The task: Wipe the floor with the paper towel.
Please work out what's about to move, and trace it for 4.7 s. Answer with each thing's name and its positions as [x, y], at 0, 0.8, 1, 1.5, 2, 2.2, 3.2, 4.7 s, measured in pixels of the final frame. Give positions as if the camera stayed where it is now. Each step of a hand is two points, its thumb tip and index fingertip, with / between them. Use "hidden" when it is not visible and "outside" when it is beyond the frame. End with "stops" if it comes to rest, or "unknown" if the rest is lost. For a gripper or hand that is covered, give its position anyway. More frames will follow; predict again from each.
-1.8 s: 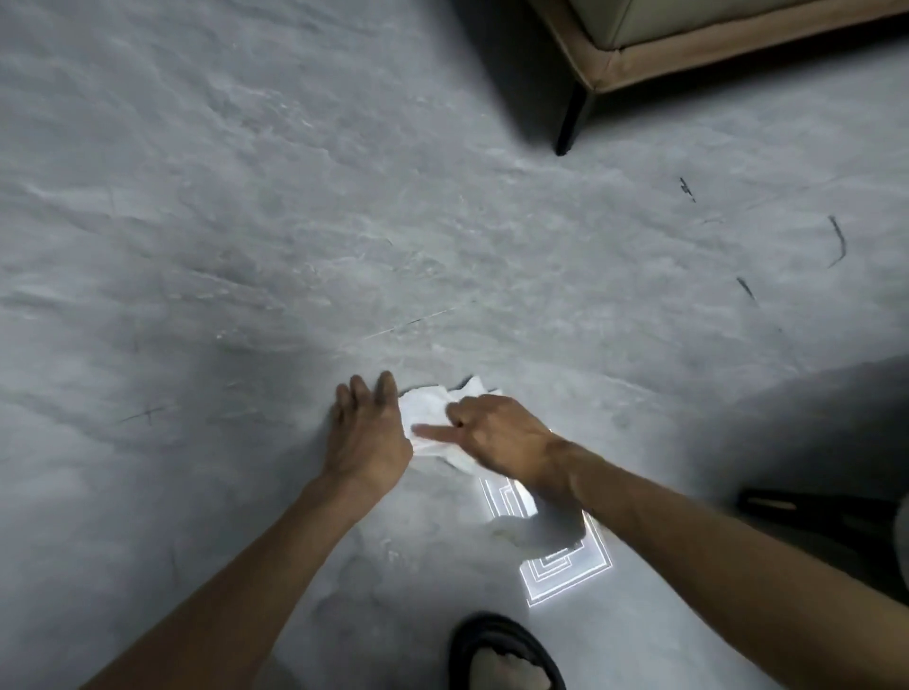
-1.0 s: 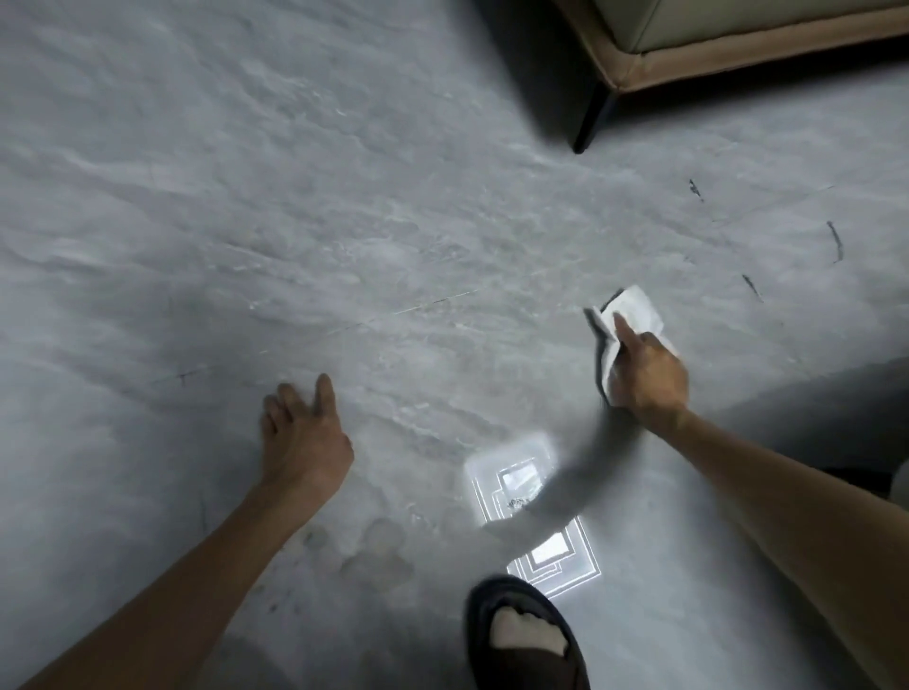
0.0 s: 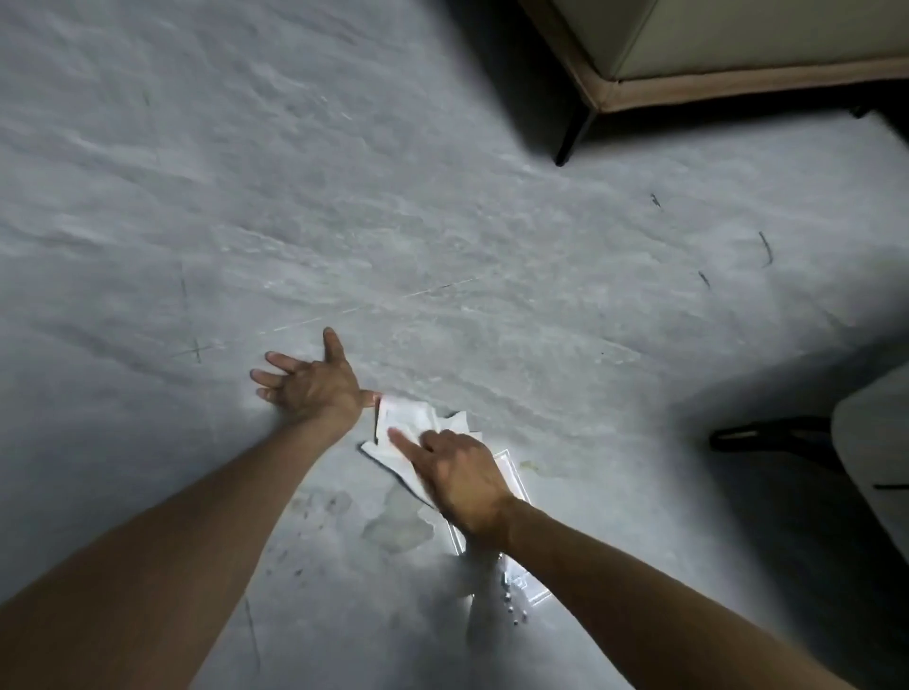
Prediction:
white paper towel: [416, 438] [627, 436] [666, 400] [550, 452] [525, 512] [596, 474] [328, 506] [335, 459]
left hand: [378, 391]/[321, 326] [408, 471]/[384, 423] [439, 461]/[405, 414] [431, 436]/[406, 404] [365, 495]/[348, 454] [266, 565]/[238, 533] [202, 617]/[185, 567] [326, 568]/[298, 504]
right hand: [424, 470]/[398, 435] [623, 457]/[613, 421] [659, 412]/[660, 389] [571, 472]/[548, 444] [534, 536]/[505, 498] [591, 496]/[596, 460] [349, 518]/[313, 506] [370, 487]/[339, 465]

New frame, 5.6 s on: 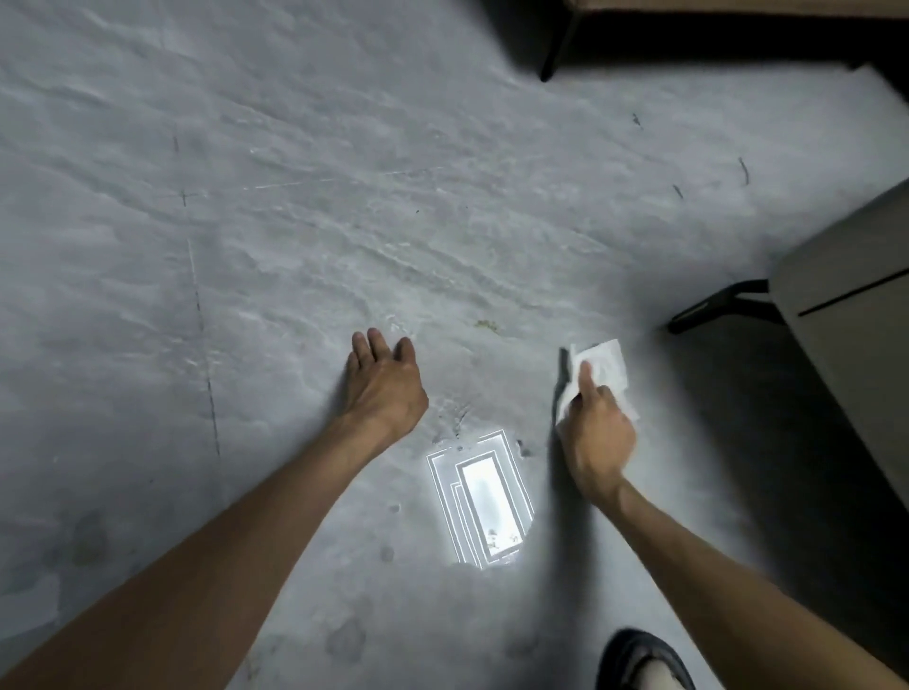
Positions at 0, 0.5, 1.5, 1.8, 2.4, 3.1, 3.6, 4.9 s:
white paper towel: [596, 380] [661, 410] [315, 468] [276, 373] [541, 327] [396, 417] [330, 475] [285, 460]
left hand: [403, 380]/[397, 332] [404, 392]/[411, 349] [173, 407]/[181, 375] [57, 470]/[53, 436] [306, 400]/[305, 366] [292, 407]/[301, 372] [268, 404]/[277, 370] [142, 408]/[152, 391]
right hand: [582, 401]/[586, 361] [647, 435]/[646, 395] [353, 468]/[303, 445] [280, 402]/[259, 364] [538, 351]/[521, 320] [407, 434]/[400, 400] [335, 487]/[333, 487] [288, 454]/[260, 462]

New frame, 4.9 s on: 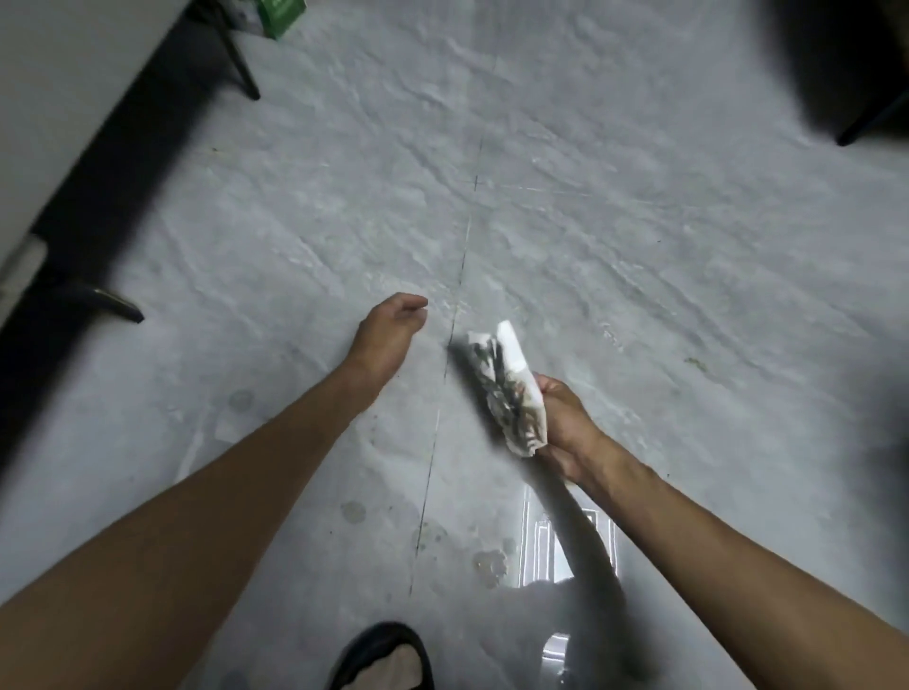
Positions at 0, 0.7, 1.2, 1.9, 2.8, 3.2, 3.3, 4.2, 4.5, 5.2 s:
white paper towel: [507, 388] [548, 335] [545, 333] [562, 338] [557, 338] [549, 343] [546, 343] [529, 331] [730, 359] [749, 434]
left hand: [432, 313]/[434, 306] [515, 331]/[523, 324] [486, 338]/[497, 330] [516, 332]/[527, 332] [495, 320]/[512, 316] [485, 316]/[508, 313] [491, 308]/[511, 309] [475, 320]/[478, 290] [495, 354]/[504, 329] [529, 369]/[539, 354]
right hand: [509, 386]/[492, 382] [593, 319]/[566, 329] [603, 339]/[581, 326] [616, 336]/[597, 329] [629, 332]/[613, 335] [621, 345]/[610, 357] [619, 349]/[602, 358] [549, 343]/[552, 330] [754, 416]/[744, 358] [726, 461]/[735, 428]

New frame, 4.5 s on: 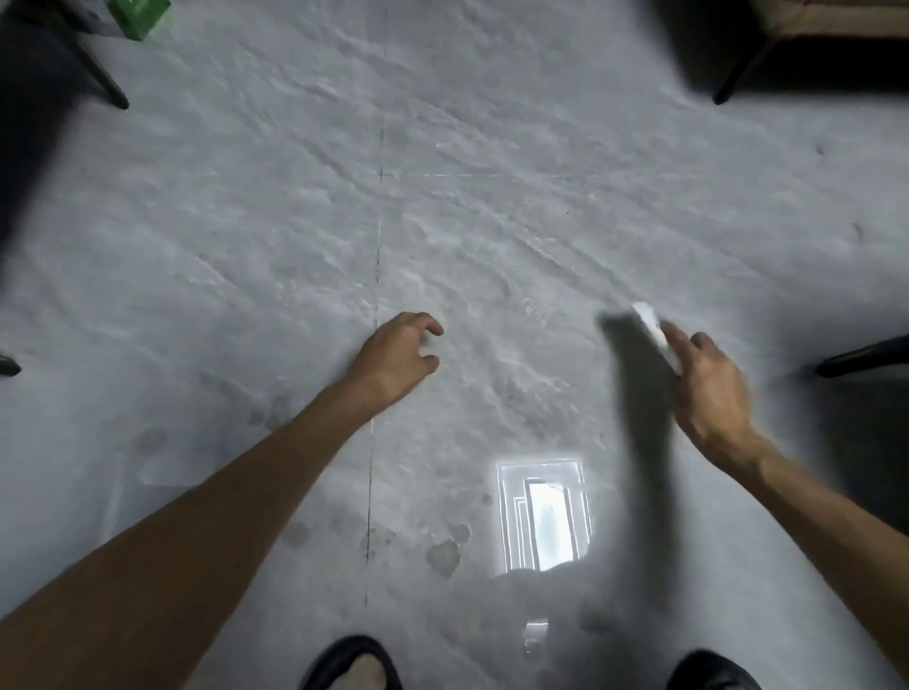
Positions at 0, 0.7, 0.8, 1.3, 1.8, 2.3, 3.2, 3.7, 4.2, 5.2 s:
white paper towel: [655, 333] [681, 402] [581, 391] [414, 282] [251, 306] [239, 325] [359, 410] [388, 406] [211, 617] outside
left hand: [432, 357]/[439, 331] [469, 367]/[477, 351] [458, 363]/[470, 348] [198, 418]/[180, 403] [134, 491]/[105, 471] [143, 496]/[78, 481] [249, 497]/[240, 456] [122, 663]/[88, 638] outside/[22, 684] outside
right hand: [682, 384]/[667, 330] [663, 430]/[668, 398] [586, 430]/[584, 386] [394, 321]/[384, 287] [276, 320]/[243, 299] [264, 318]/[230, 307] [386, 427]/[338, 414] [402, 432]/[381, 394] [257, 607]/[196, 624] outside

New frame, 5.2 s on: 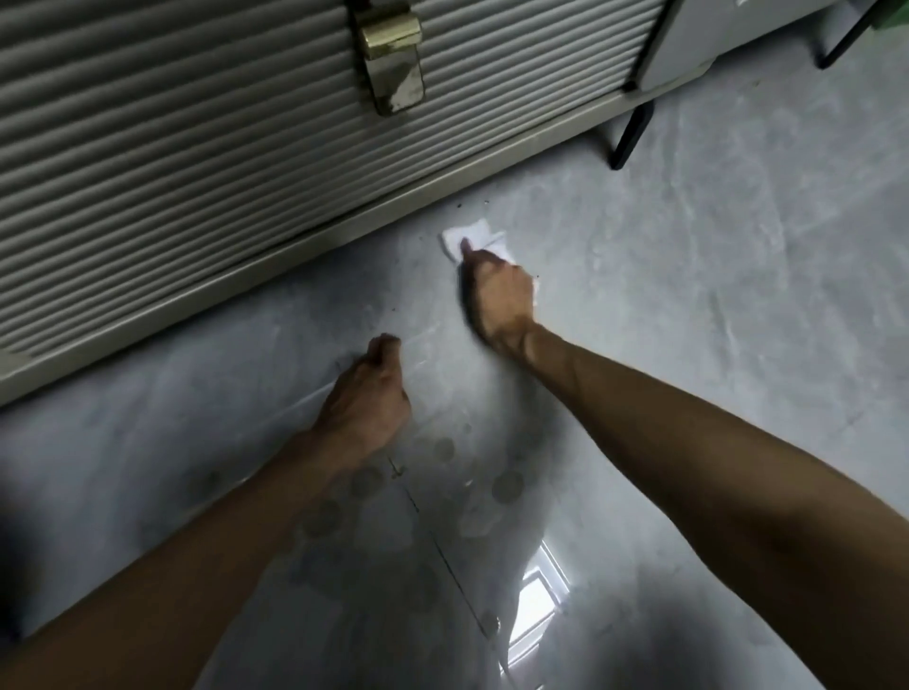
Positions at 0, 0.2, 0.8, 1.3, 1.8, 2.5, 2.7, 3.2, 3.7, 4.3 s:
white paper towel: [480, 249] [452, 307] [637, 400] [700, 545] [710, 615] [864, 491] outside outside outside outside
left hand: [391, 381]/[388, 329] [379, 383]/[377, 334] [489, 385]/[509, 340] [647, 473]/[673, 437] [678, 525]/[713, 482] [709, 542]/[723, 449] [712, 524]/[725, 433] [747, 661]/[780, 629] outside outside
right hand: [479, 263]/[473, 243] [467, 333]/[439, 311] [651, 426]/[625, 391] [742, 588]/[717, 538] [719, 663]/[700, 606] [885, 537]/[881, 496] outside outside outside outside

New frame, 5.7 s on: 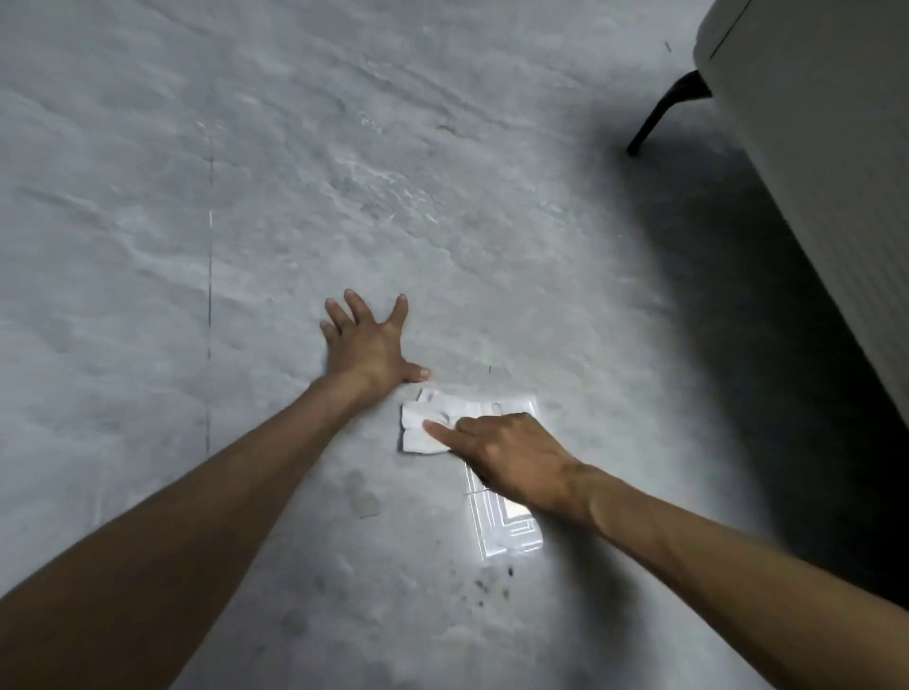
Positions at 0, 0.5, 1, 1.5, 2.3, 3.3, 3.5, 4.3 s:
white paper towel: [445, 424] [270, 521] [540, 346] [538, 346] [545, 537] [663, 563] [651, 647] outside
left hand: [416, 359]/[394, 291] [201, 474]/[227, 415] [239, 484]/[228, 426] [245, 484]/[237, 423] [364, 488]/[367, 432] [377, 514]/[381, 464] [440, 528]/[435, 471] [549, 599]/[533, 536]
right hand: [490, 435]/[455, 404] [299, 541]/[255, 525] [527, 352]/[532, 342] [544, 366]/[544, 337] [525, 573]/[526, 525] [658, 596]/[651, 547] [629, 675]/[636, 624] outside

